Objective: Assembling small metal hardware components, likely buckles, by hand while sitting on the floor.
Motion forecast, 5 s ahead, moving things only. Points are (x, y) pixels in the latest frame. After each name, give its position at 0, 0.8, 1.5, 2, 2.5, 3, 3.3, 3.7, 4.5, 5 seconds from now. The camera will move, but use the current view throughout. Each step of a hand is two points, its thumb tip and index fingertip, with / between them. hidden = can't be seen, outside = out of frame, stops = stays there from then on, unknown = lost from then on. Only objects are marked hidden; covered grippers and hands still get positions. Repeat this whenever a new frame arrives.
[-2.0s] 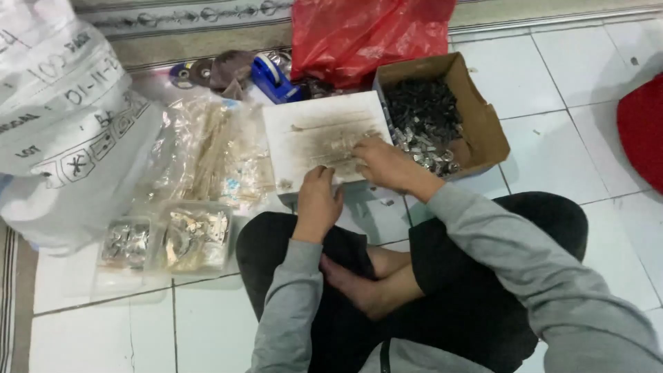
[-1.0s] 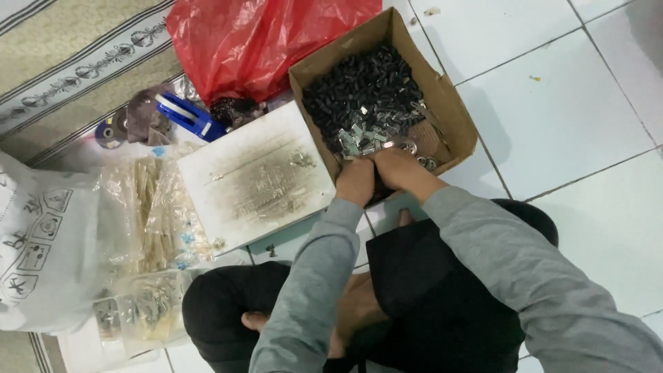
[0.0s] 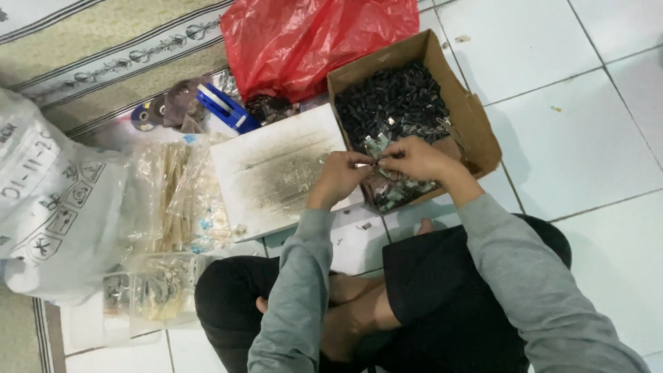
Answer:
first bunch of silver metal clips: (374, 164) (301, 178) (296, 177) stops
second bunch of silver metal clips: hidden hidden hidden hidden (409, 169) (411, 177) (411, 175) (415, 169) (409, 157) (412, 151)
left hand: (363, 169)/(369, 163) (283, 188)/(280, 169) (322, 176)/(329, 158) (394, 181)/(396, 173) (397, 178)/(400, 177) (406, 177)/(406, 172) (405, 178)/(406, 172) (404, 167)/(404, 165) (399, 161)/(407, 151) (401, 154)/(405, 149)
right hand: (383, 164)/(381, 162) (305, 177)/(298, 162) (398, 155)/(396, 146) (415, 180)/(413, 180) (418, 180)/(414, 172) (414, 182)/(414, 170) (414, 177)/(419, 166) (421, 164)/(424, 164) (415, 151)/(412, 147) (419, 147)/(412, 146)

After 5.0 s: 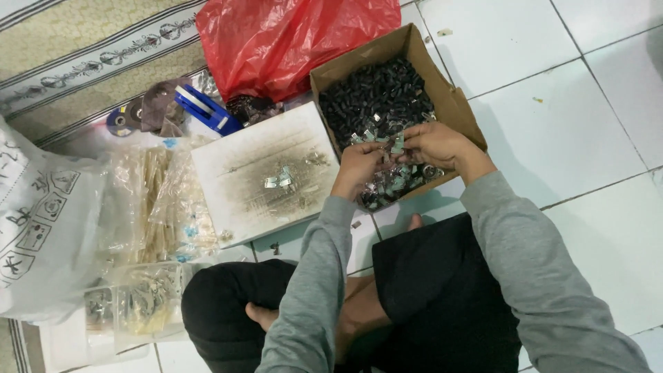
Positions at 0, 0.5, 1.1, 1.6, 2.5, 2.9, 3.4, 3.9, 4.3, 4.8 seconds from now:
second bunch of silver metal clips: (395, 146) (361, 150) (273, 178) (273, 181) hidden hidden hidden hidden hidden hidden
left hand: (383, 150)/(388, 145) (358, 158)/(361, 149) (262, 193)/(260, 176) (274, 204)/(260, 182) (383, 178)/(382, 172) (380, 176)/(381, 178) (397, 177)/(393, 168) (389, 170)/(395, 163) stops
right hand: (402, 143)/(395, 141) (365, 152)/(366, 146) (286, 171)/(279, 164) (290, 186)/(284, 165) (405, 181)/(401, 174) (400, 178)/(396, 168) (406, 174)/(405, 167) (410, 168)/(403, 165) (402, 166)/(404, 161) (393, 164)/(397, 158)

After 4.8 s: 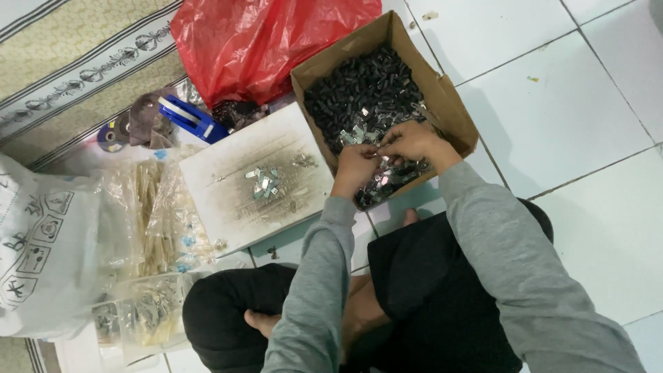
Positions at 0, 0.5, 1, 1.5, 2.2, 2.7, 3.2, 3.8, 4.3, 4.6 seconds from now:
third bunch of silver metal clips: (380, 153) (350, 157) (254, 179) (245, 195) hidden hidden hidden hidden hidden hidden
left hand: (381, 159)/(380, 152) (341, 161)/(341, 150) (244, 191)/(243, 180) (251, 220)/(216, 183) (286, 194)/(277, 174) (372, 171)/(373, 175) (372, 169)/(372, 171) (384, 154)/(387, 152) (381, 152)/(382, 149) (371, 145)/(374, 141)
right hand: (381, 155)/(386, 148) (356, 150)/(360, 146) (266, 172)/(262, 164) (268, 181)/(253, 165) (352, 153)/(343, 138) (401, 156)/(403, 161) (389, 163)/(389, 159) (394, 150)/(392, 148) (394, 142)/(393, 143) (383, 132)/(386, 133)

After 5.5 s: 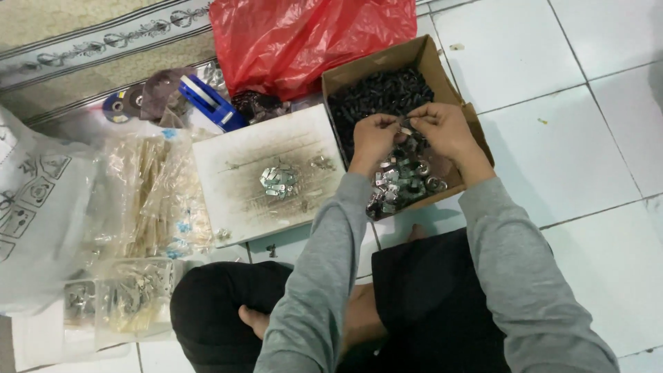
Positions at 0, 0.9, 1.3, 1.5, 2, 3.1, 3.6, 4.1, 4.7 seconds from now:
fourth bunch of silver metal clips: (405, 128) (267, 178) (265, 186) hidden hidden hidden hidden hidden hidden
small clear plastic bag: hidden hidden hidden hidden hidden hidden (208, 210) (268, 198) (268, 188)
left hand: (399, 128)/(399, 122) (256, 181)/(257, 174) (265, 213)/(242, 176) (267, 202)/(253, 179) (258, 207)/(244, 185) (195, 212)/(197, 212) (192, 209)/(201, 205) (255, 200)/(259, 214) (268, 207)/(270, 200)
right hand: (416, 119)/(412, 115) (274, 177)/(268, 167) (288, 192)/(271, 154) (289, 191)/(262, 164) (289, 194)/(271, 162) (293, 193)/(278, 167) (297, 195)/(285, 169) (284, 196)/(285, 194) (283, 192)/(284, 195)

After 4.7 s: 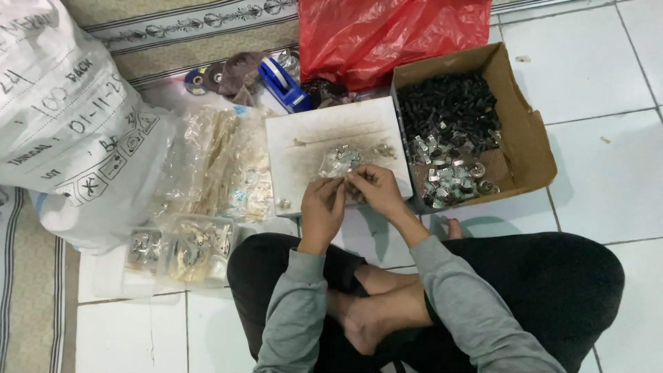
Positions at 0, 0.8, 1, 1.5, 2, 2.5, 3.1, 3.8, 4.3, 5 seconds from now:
small clear plastic bag: (340, 170) (338, 177) (344, 183) (339, 171) (340, 182) (347, 191) (344, 187) (344, 187) (320, 173) (319, 172)
left hand: (343, 186)/(343, 181) (339, 189)/(341, 184) (344, 191)/(344, 187) (339, 183)/(340, 185) (338, 194)/(335, 168) (354, 202)/(346, 165) (355, 199)/(346, 162) (357, 196)/(346, 167) (326, 182)/(317, 157) (322, 181)/(313, 159)
right hand: (349, 177)/(349, 180) (347, 182)/(348, 179) (347, 182)/(349, 180) (351, 182)/(349, 171) (350, 183)/(347, 173) (359, 180)/(353, 172) (358, 178)/(354, 150) (357, 175)/(351, 147) (356, 172)/(366, 150) (341, 175)/(336, 159)

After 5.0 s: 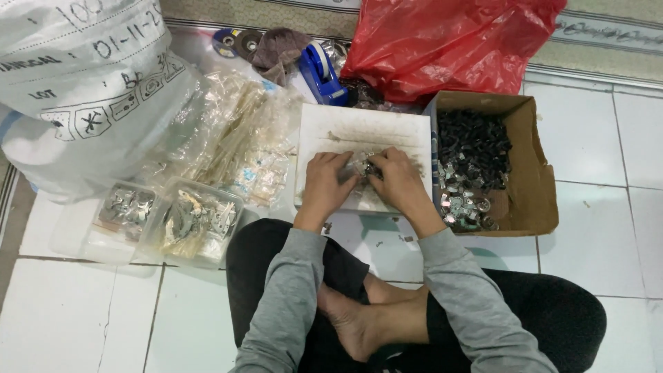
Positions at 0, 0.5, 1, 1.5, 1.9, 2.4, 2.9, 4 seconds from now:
single silver metal clip: (326, 228) (326, 228) (326, 228) (326, 228) (326, 228) (326, 228) (336, 218) (370, 154)
left hand: (357, 179)/(351, 155) (358, 180)/(352, 155) (365, 177)/(359, 147) (364, 174)/(360, 145) (364, 171)/(357, 144) (362, 161)/(349, 136) (364, 164)/(352, 140) (363, 167)/(354, 144)
right hand: (372, 177)/(369, 160) (378, 169)/(375, 165) (383, 154)/(380, 147) (373, 161)/(369, 154) (381, 152)/(378, 139) (360, 221)/(360, 209) (345, 229)/(341, 220) (371, 163)/(370, 152)

